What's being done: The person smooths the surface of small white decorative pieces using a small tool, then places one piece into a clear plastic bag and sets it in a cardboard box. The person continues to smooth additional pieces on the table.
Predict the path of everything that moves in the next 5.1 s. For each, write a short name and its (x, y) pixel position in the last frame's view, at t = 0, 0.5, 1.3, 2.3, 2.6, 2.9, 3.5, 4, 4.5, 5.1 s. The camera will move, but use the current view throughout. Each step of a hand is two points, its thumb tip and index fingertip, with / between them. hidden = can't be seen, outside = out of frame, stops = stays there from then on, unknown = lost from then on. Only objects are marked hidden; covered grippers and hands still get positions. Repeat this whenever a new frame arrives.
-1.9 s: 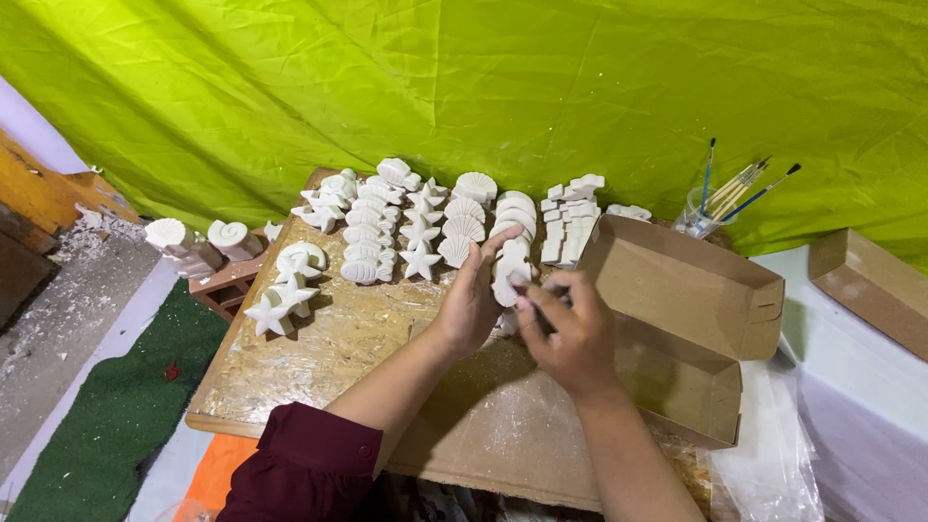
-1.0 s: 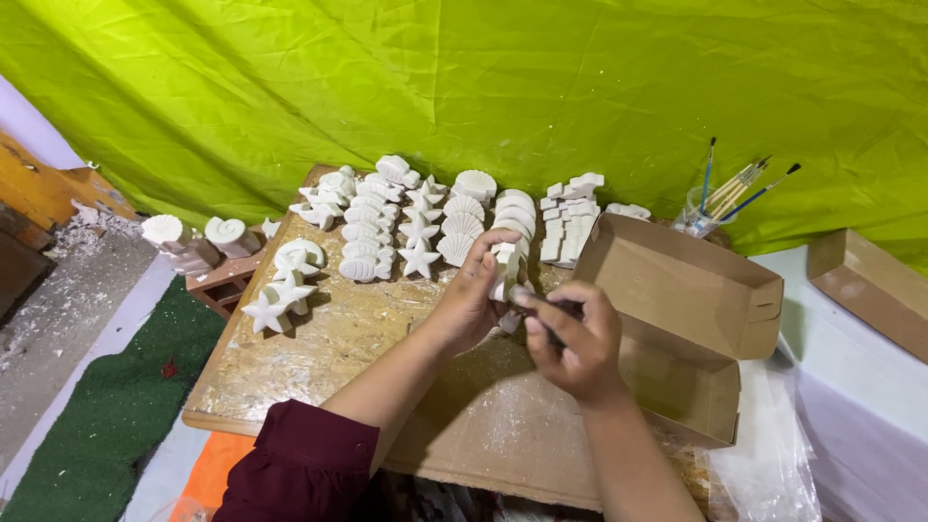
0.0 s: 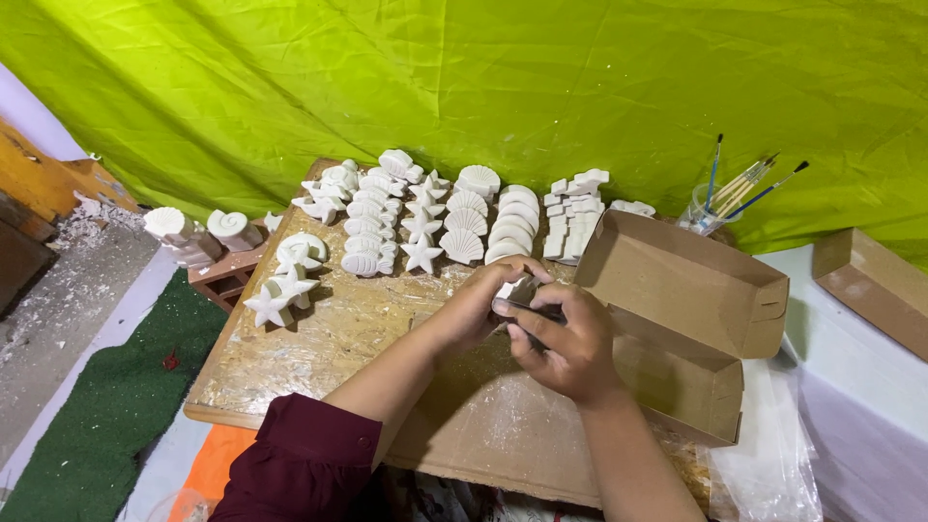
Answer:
small white plaster figurine: (515, 293) (514, 295) (512, 300) (512, 305) (513, 302) (511, 304) (521, 271) (525, 274) (519, 276) (519, 281)
small dark red sanding tool: (539, 310) (533, 316) (541, 298) (541, 296) (542, 306) (540, 296) (558, 293) (565, 298) (557, 291) (537, 296)
left hand: (522, 268)/(550, 270) (523, 265)/(548, 266) (528, 269)/(558, 274) (530, 278)/(561, 279) (534, 270)/(565, 275) (530, 270)/(565, 272) (512, 254)/(543, 230) (516, 263)/(544, 233) (527, 307)/(545, 227) (522, 307)/(555, 243)
right hand: (514, 323)/(509, 310) (505, 326)/(502, 318) (529, 312)/(521, 300) (540, 305)/(536, 300) (524, 319)/(519, 311) (534, 305)/(531, 300) (562, 303)/(558, 301) (568, 308)/(563, 294) (561, 299)/(556, 296) (541, 303)/(537, 302)

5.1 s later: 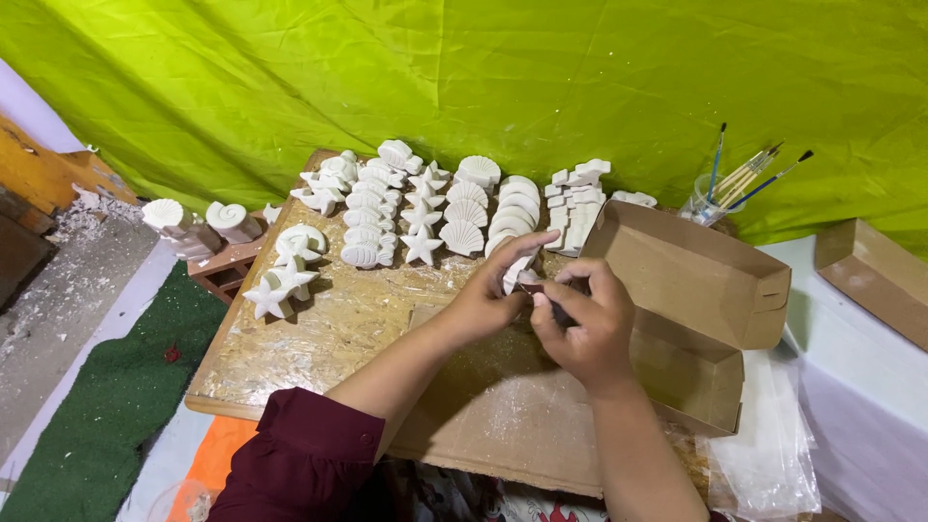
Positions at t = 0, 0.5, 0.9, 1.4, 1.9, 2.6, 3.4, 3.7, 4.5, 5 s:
small white plaster figurine: (519, 271) (513, 271) (514, 271) (507, 254) (511, 264) (523, 271) stops
small dark red sanding tool: (536, 286) (536, 289) (535, 290) (542, 285) (549, 279) (541, 286) (549, 279) (544, 282) (567, 277) (572, 268)
left hand: (522, 297)/(555, 233) (516, 293)/(549, 233) (519, 297)/(551, 233) (499, 264)/(524, 204) (519, 292)/(539, 220) (520, 298)/(548, 221) (521, 308)/(553, 244) (521, 303)/(553, 243) (525, 302)/(557, 231) (522, 305)/(553, 238)
right hand: (540, 293)/(537, 292) (544, 290)/(542, 297) (538, 294)/(539, 298) (551, 290)/(550, 296) (552, 292)/(550, 293) (531, 296)/(529, 297) (545, 287)/(546, 287) (544, 290)/(542, 295) (542, 282)/(546, 273) (554, 271)/(555, 267)

